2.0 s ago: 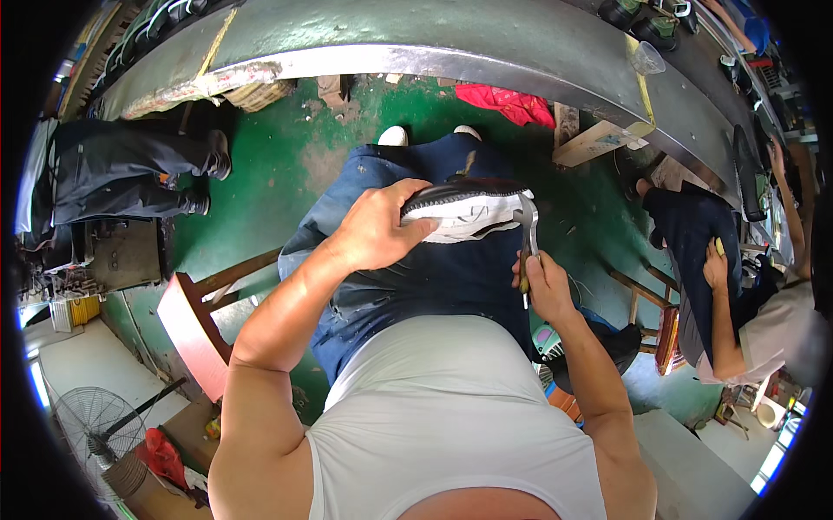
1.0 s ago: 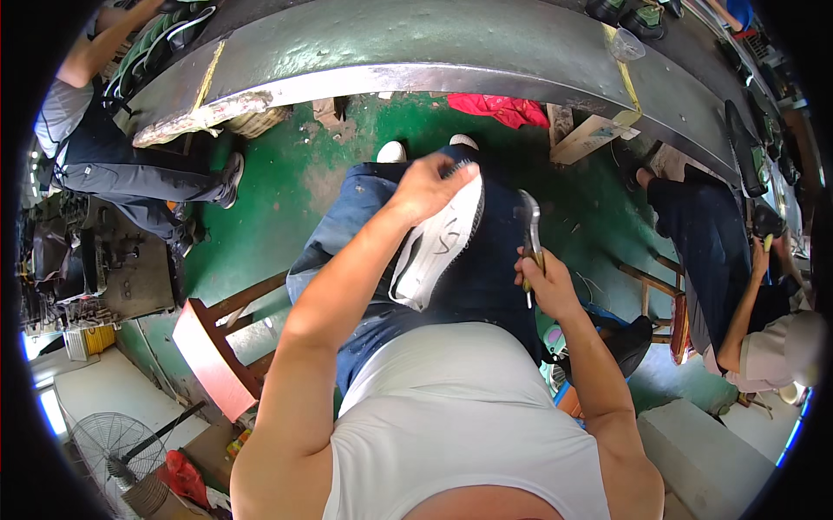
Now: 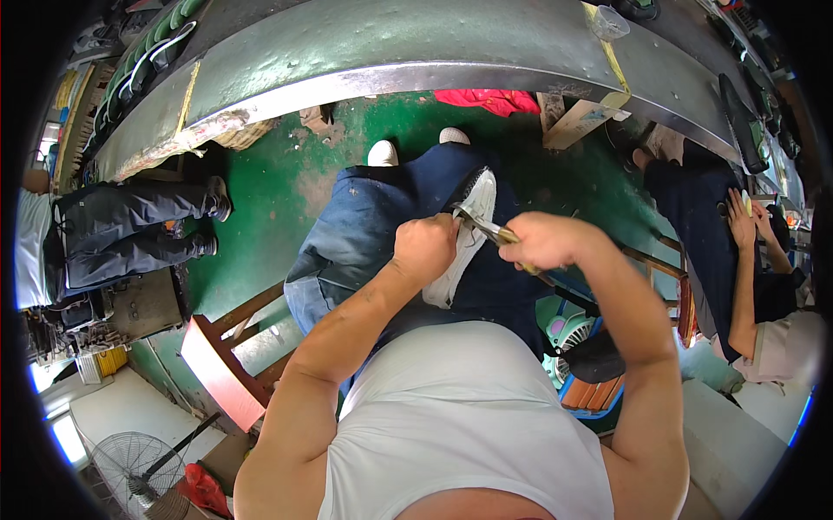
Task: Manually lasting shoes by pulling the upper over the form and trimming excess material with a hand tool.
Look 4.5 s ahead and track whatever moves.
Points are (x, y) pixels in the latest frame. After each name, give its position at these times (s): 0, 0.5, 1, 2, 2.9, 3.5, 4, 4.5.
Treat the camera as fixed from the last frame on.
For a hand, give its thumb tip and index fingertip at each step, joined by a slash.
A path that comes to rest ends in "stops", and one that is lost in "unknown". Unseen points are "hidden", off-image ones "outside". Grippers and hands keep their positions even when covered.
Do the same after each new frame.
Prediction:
metal lasting pliers: (489, 230) (450, 230) (496, 213) (460, 249) (489, 287) (476, 230) (515, 30) outside
black shoe on green last: (461, 237) (432, 227) (439, 230) (434, 227) (448, 231) (440, 227) (295, 26) outside
left hand: (454, 221)/(441, 230) (425, 195)/(430, 193) (448, 197)/(443, 193) (442, 197)/(432, 197) (448, 268)/(414, 219) (450, 264)/(413, 220) (276, 67)/(277, 36) (309, 2)/outside
right hand: (504, 254)/(515, 256) (452, 255)/(457, 259) (498, 227)/(496, 242) (475, 268)/(477, 253) (507, 306)/(513, 311) (478, 245)/(488, 258) (527, 54)/(543, 38) outside

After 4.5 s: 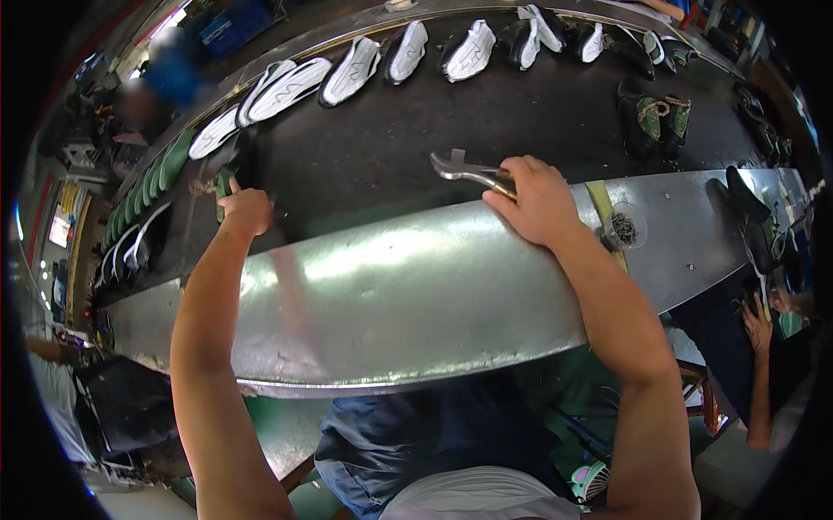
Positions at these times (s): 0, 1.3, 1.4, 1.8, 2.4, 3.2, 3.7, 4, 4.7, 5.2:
metal lasting pliers: (474, 174) (465, 157) (464, 162) (456, 216) (467, 474) (453, 444) (461, 453) (456, 443) (489, 421) (464, 377)
black shoe on green last: (469, 52) (281, 335) (276, 346) (264, 411) (409, 505) (414, 491) (423, 491) (426, 486) (462, 496) (443, 469)
black shoe on green last: (406, 52) (238, 274) (247, 291) stops
left hand: (271, 214)/(256, 201) (259, 378)/(235, 340) (266, 378)/(230, 332) (327, 319)/(302, 261) (419, 466)/(399, 424) (410, 441)/(404, 411) (421, 437)/(416, 411) (431, 440)/(418, 406) (449, 496)/(443, 484) (461, 461)/(434, 429)
right hand: (490, 197)/(506, 175) (479, 184)/(496, 159) (479, 186)/(495, 161) (478, 251)/(493, 214) (476, 502)/(473, 488) (456, 464)/(463, 455) (477, 475)/(483, 467) (467, 464)/(479, 456) (488, 464)/(489, 433) (447, 413)/(476, 395)

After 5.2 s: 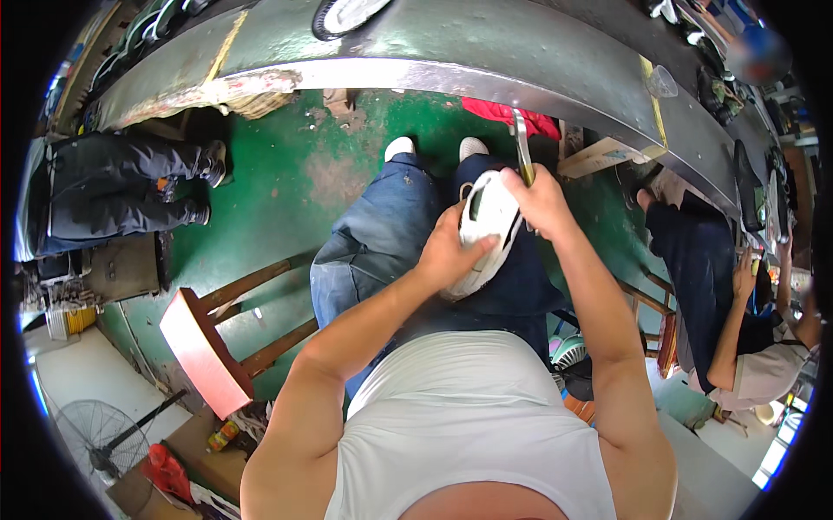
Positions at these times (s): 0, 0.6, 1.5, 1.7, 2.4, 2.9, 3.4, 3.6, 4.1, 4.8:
metal lasting pliers: (523, 149) (545, 219) (509, 243) (517, 250) (519, 240) (541, 259) (538, 255) (516, 264) (511, 257) (491, 246)
black shoe on green last: (483, 234) (486, 240) (491, 232) (500, 235) (484, 240) (501, 211) (474, 250) (467, 244) (483, 245) (467, 236)
left hand: (491, 244)/(467, 207) (461, 269)/(468, 224) (469, 240)/(469, 212) (477, 250)/(492, 220) (466, 265)/(452, 220) (480, 232)/(479, 156) (502, 222)/(480, 196) (473, 250)/(448, 226) (472, 244)/(466, 244) (461, 217)/(455, 199)
right hand: (499, 177)/(519, 182) (533, 255)/(537, 242) (522, 267)/(525, 251) (530, 277)/(533, 268) (514, 264)/(520, 259) (528, 286)/(529, 276) (530, 282)/(530, 275) (526, 293)/(522, 270) (523, 282)/(522, 261) (493, 275)/(496, 270)

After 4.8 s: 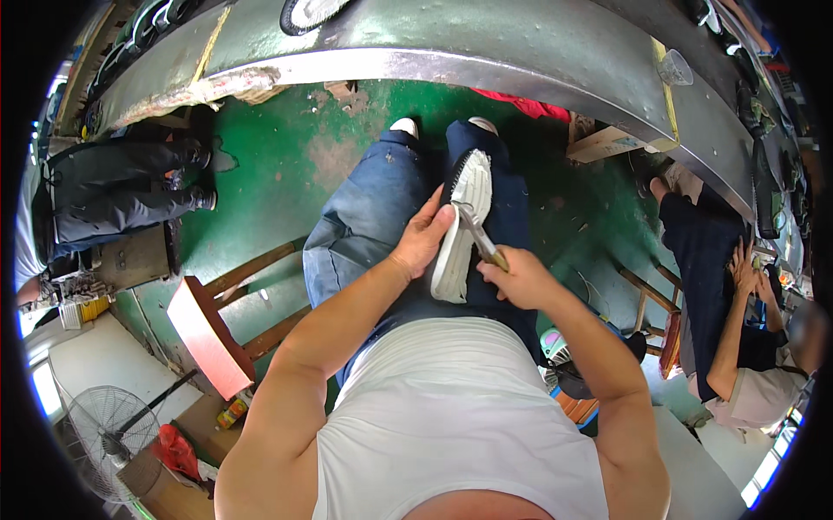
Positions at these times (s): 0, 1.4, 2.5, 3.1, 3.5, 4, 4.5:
metal lasting pliers: (482, 239) (491, 268) (490, 245) (487, 279) stops
black shoe on green last: (459, 226) (466, 234) (470, 231) (491, 92) (504, 87) (489, 91) (465, 212)
left hand: (452, 206)/(449, 186) (475, 218)/(469, 209) (465, 259)/(439, 212) (437, 61)/(513, 73) (450, 54)/(518, 62) (437, 87)/(513, 91) (438, 187)/(449, 166)
right hand: (483, 269)/(488, 263) (510, 298)/(508, 277) (501, 275)/(507, 280) (524, 269)/(540, 235) (502, 183)/(562, 89) (553, 118)/(530, 100) (495, 174)/(479, 171)

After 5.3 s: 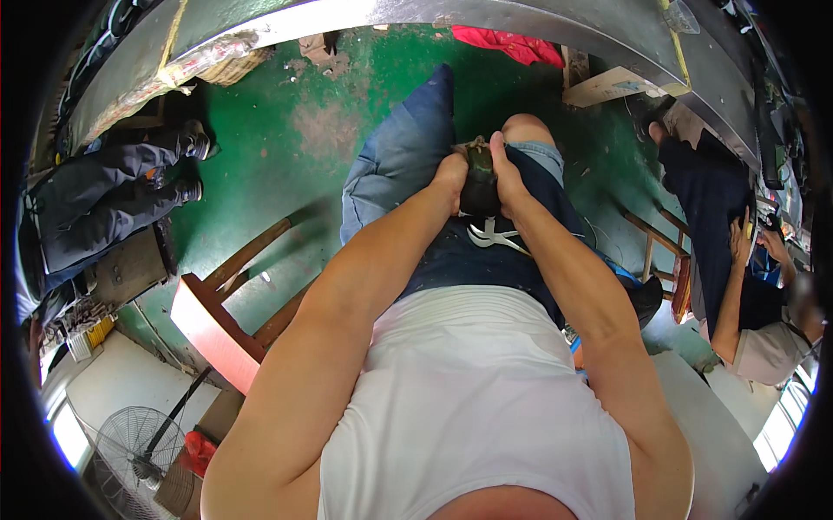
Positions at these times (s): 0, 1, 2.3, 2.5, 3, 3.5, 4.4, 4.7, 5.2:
metal lasting pliers: (496, 238) (496, 238) (496, 238) (496, 238) (497, 212) (551, 247) (596, 18) (589, 15) (598, 11)
black shoe on green last: (478, 178) (463, 168) (507, 165) (507, 176) (406, 210) (469, 23) outside outside outside
left hand: (464, 145)/(488, 155) (438, 134)/(449, 136) (478, 109)/(499, 129) (447, 125)/(453, 117) (372, 95)/(417, 75) outside outside outside outside
right hand: (497, 133)/(472, 153) (481, 140)/(451, 158) (496, 181)/(518, 147) (494, 214)/(524, 157) (520, 245)/(515, 206) (563, 281)/(567, 262) (630, 33)/(639, 11) stops

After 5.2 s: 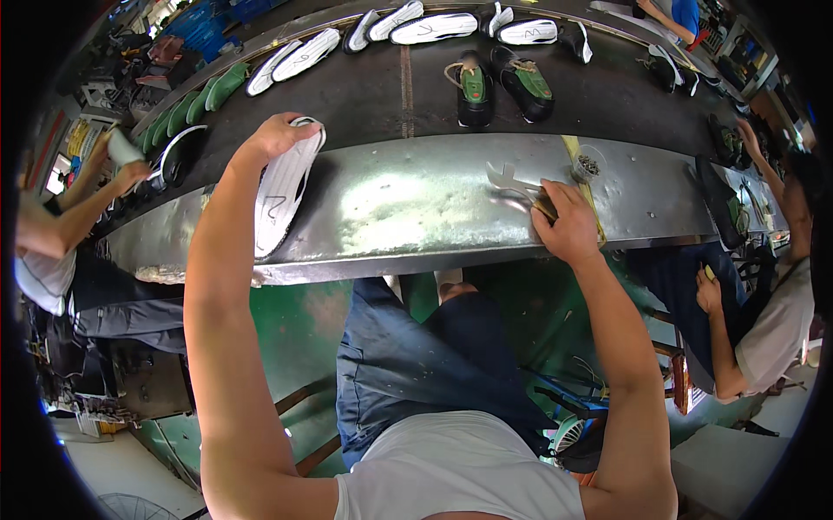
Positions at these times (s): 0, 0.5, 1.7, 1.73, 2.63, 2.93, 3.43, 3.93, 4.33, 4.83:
metal lasting pliers: (522, 190) (508, 220) (449, 367) (450, 367) (471, 327) (492, 330) (458, 386) (466, 363) (460, 345) (513, 359)
black shoe on green last: (285, 186) (397, 380) (422, 383) (424, 382) (440, 368) (455, 363) (452, 363) (448, 364) (451, 360) (425, 360)
left hand: (316, 131)/(299, 124) (393, 348)/(382, 302) (417, 352)/(423, 324) (419, 348)/(422, 321) (423, 377)/(431, 336) (437, 390)/(439, 351) (425, 363)/(436, 351) (431, 363)/(427, 339) (448, 380)/(449, 347) (420, 366)/(397, 327)
right hand: (540, 211)/(547, 185) (529, 244)/(537, 223) (462, 390)/(469, 378) (465, 390)/(472, 378) (465, 358)/(472, 340) (487, 360)/(499, 349) (478, 398)/(482, 387) (480, 380)/(486, 370) (470, 359)/(482, 353) (503, 382)/(502, 370)

